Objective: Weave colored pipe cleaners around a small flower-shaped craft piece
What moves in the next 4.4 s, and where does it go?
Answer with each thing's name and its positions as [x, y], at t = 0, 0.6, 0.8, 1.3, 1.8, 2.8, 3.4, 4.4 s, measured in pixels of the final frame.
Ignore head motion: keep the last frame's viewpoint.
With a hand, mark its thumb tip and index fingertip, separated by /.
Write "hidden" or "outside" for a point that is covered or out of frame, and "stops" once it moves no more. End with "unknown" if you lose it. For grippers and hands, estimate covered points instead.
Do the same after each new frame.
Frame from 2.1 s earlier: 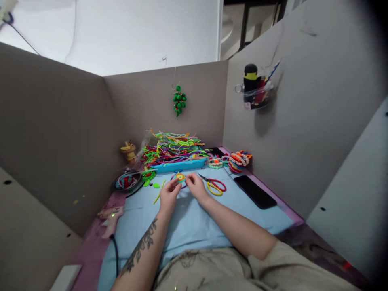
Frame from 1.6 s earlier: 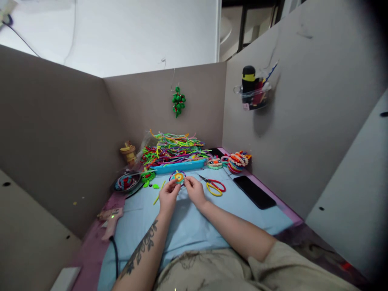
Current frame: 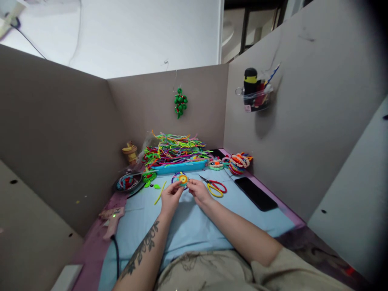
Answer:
multicolored woven flower craft piece: [183, 179] [178, 177] [177, 177] [182, 178] [182, 179] [181, 178] [182, 180] [188, 192]
left hand: [184, 188]/[182, 182] [178, 183]/[175, 179] [179, 184]/[175, 179] [182, 186]/[179, 181] [183, 186]/[181, 182] [181, 186]/[180, 182] [177, 184]/[174, 184] [184, 192]/[185, 197]
right hand: [187, 182]/[190, 188] [208, 168]/[202, 172] [200, 171]/[199, 175] [188, 182]/[187, 183] [189, 183]/[187, 184] [191, 178]/[188, 181] [190, 181]/[187, 183] [197, 164]/[197, 166]

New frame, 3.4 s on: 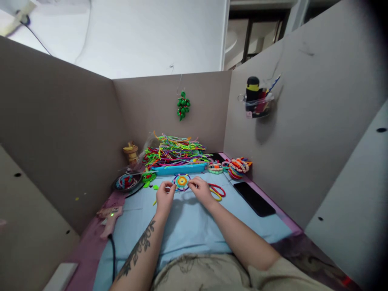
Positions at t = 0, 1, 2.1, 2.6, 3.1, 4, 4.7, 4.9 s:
multicolored woven flower craft piece: [182, 182] [187, 194] [191, 195] [191, 195] [190, 196] [187, 194] [183, 186] [183, 184]
mint green pipe cleaner: hidden hidden hidden [171, 139] [185, 116] hidden [235, 197] [236, 199]
left hand: [176, 185]/[174, 185] [183, 194]/[184, 199] [188, 204]/[190, 203] unknown
right hand: [190, 183]/[187, 185] [198, 166]/[197, 168] [178, 141]/[175, 140] [173, 138]/[172, 139] [188, 116]/[189, 117] [214, 189]/[214, 191] [202, 204]/[201, 203] [202, 202]/[201, 203]

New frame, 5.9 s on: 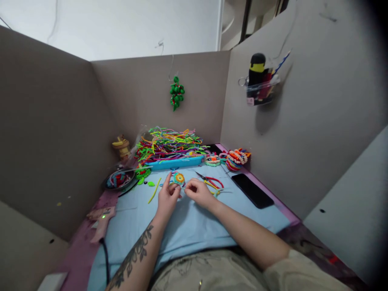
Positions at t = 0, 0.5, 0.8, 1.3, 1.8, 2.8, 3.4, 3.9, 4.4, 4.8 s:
multicolored woven flower craft piece: [179, 179] [183, 179] [183, 179] [185, 184] [183, 180] [183, 180] [184, 185] [184, 183] stops
mint green pipe cleaner: [218, 193] [218, 192] [219, 192] [225, 195] [227, 199] [229, 201] [216, 184] stops
left hand: [181, 187]/[171, 173] [182, 186]/[174, 176] [180, 185]/[177, 181] [183, 189]/[183, 195] [181, 187]/[181, 192] [181, 187]/[181, 191] [182, 188]/[181, 194] [185, 190]/[183, 184] stops

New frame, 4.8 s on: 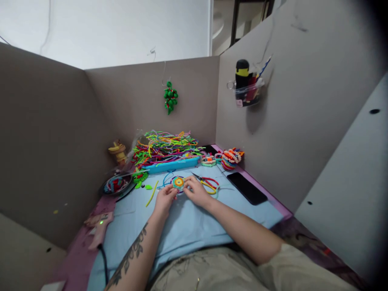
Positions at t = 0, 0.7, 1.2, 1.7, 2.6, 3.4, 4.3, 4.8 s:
mint green pipe cleaner: [212, 184] [213, 187] [217, 192] [217, 197] [216, 195] stops
right hand: [186, 188]/[184, 190] [186, 187]/[184, 188] [184, 191]/[183, 192] [184, 190]/[183, 192] [183, 189]/[185, 184] [183, 189]/[184, 180] [185, 189]/[181, 181] [186, 187]/[183, 186]

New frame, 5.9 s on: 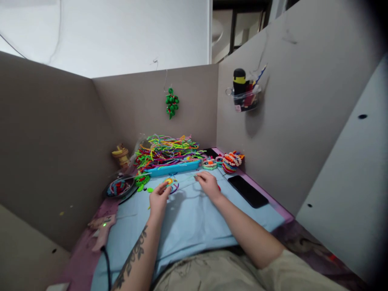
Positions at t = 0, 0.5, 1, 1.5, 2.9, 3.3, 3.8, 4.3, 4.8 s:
multicolored woven flower craft piece: [170, 184] [174, 185] [172, 185] [176, 185] [174, 184] [177, 185] stops
left hand: [172, 186]/[168, 182] [175, 188]/[172, 184] [173, 187]/[170, 184] [176, 189]/[174, 184] [175, 188]/[172, 183] [178, 190]/[176, 185] stops
right hand: [197, 177]/[194, 177] [196, 175]/[195, 176] [197, 175]/[196, 176] [199, 173]/[199, 174] [189, 187]/[191, 177] [189, 185]/[188, 183] [187, 187]/[190, 186] [184, 195]/[186, 190] [181, 194]/[181, 194]

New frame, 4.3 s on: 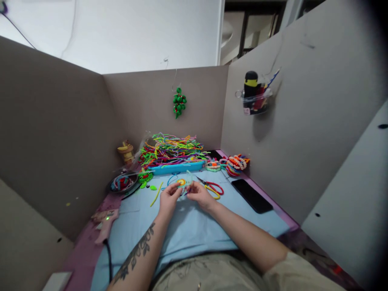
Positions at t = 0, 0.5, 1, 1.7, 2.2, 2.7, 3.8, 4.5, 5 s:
multicolored woven flower craft piece: [182, 184] [181, 183] [182, 184] [174, 182] [181, 184] [182, 185] [181, 184] [180, 183] [185, 184]
mint green pipe cleaner: [189, 179] [189, 179] [188, 179] [178, 212] [189, 215] [196, 215] [194, 216] [194, 218] [195, 221]
left hand: [183, 188]/[181, 184] [183, 189]/[180, 184] [184, 189]/[181, 184] [176, 186]/[173, 182] [182, 189]/[179, 184] [184, 190]/[181, 186] [183, 189]/[180, 186] [183, 190]/[180, 187] [185, 191]/[185, 187]
right hand: [187, 195]/[190, 190] [185, 193]/[185, 193] [186, 192]/[186, 190] [187, 235]/[181, 235] [189, 188]/[187, 188] [189, 187]/[188, 189] [188, 187]/[186, 186] [186, 188]/[184, 189] [187, 188]/[189, 193]

